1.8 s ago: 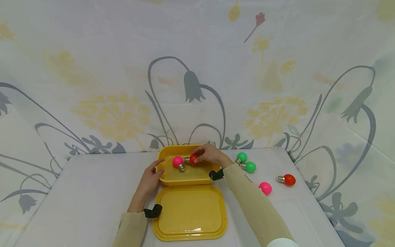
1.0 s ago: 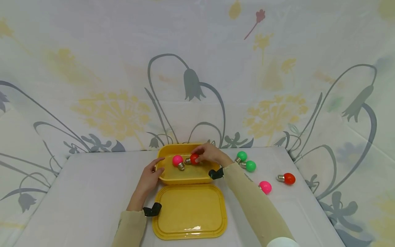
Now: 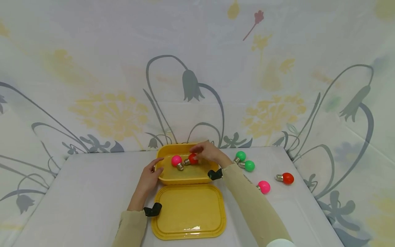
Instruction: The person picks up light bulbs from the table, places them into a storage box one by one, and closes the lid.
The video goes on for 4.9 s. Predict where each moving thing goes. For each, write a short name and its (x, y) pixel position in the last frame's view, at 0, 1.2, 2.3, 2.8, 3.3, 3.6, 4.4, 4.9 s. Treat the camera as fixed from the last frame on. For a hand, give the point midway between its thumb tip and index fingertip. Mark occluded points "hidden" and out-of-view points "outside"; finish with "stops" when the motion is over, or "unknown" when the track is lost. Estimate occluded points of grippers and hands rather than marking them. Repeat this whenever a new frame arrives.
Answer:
right hand: (194, 154) (198, 150) (217, 154) (227, 159) (239, 165) (247, 168) (263, 176) (265, 180)

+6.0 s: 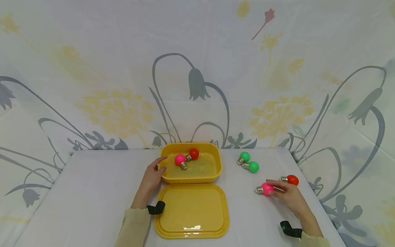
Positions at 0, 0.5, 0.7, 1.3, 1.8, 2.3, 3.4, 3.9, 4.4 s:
pink light bulb: (265, 189) (265, 189) (264, 190) (264, 189) (263, 189) (261, 189) (254, 182) (250, 180) (247, 178)
right hand: (268, 185) (267, 186) (266, 185) (266, 185) (265, 185) (263, 185) (256, 179) (253, 177) (249, 174)

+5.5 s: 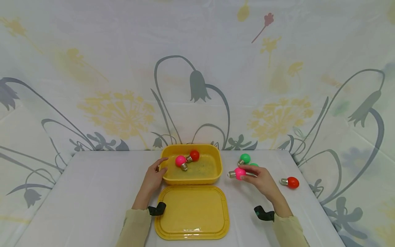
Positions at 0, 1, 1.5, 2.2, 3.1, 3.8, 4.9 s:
pink light bulb: (238, 174) (229, 170) (224, 169) (216, 165) (209, 162) (204, 160) (196, 159)
right hand: (241, 171) (232, 168) (227, 167) (219, 164) (211, 160) (207, 157) (198, 156)

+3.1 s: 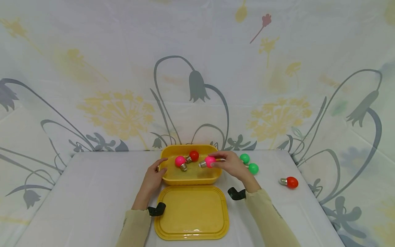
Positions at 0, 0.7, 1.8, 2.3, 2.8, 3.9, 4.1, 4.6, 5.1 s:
pink light bulb: (208, 163) (203, 159) (196, 159) (195, 161) (196, 161) (199, 166) (200, 167) stops
right hand: (211, 160) (206, 157) (198, 156) (196, 158) (197, 159) (198, 162) stops

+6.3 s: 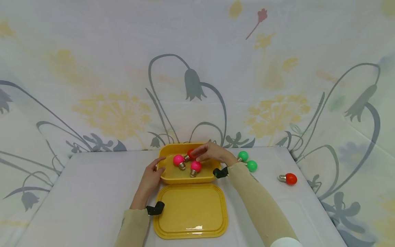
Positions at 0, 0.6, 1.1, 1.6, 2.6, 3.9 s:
right hand: (195, 158) (197, 156) (201, 153) (207, 153) (226, 154) (255, 157)

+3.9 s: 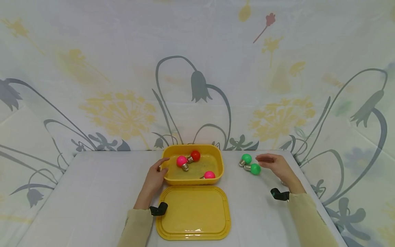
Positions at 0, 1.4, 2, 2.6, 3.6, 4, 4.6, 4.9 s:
green light bulb: (253, 169) (252, 169) (252, 171) (252, 171) (253, 171) (253, 171) (248, 166) (245, 165)
right hand: (259, 159) (255, 167) (254, 169) (255, 169) (255, 169) (255, 168) (251, 164) (248, 163)

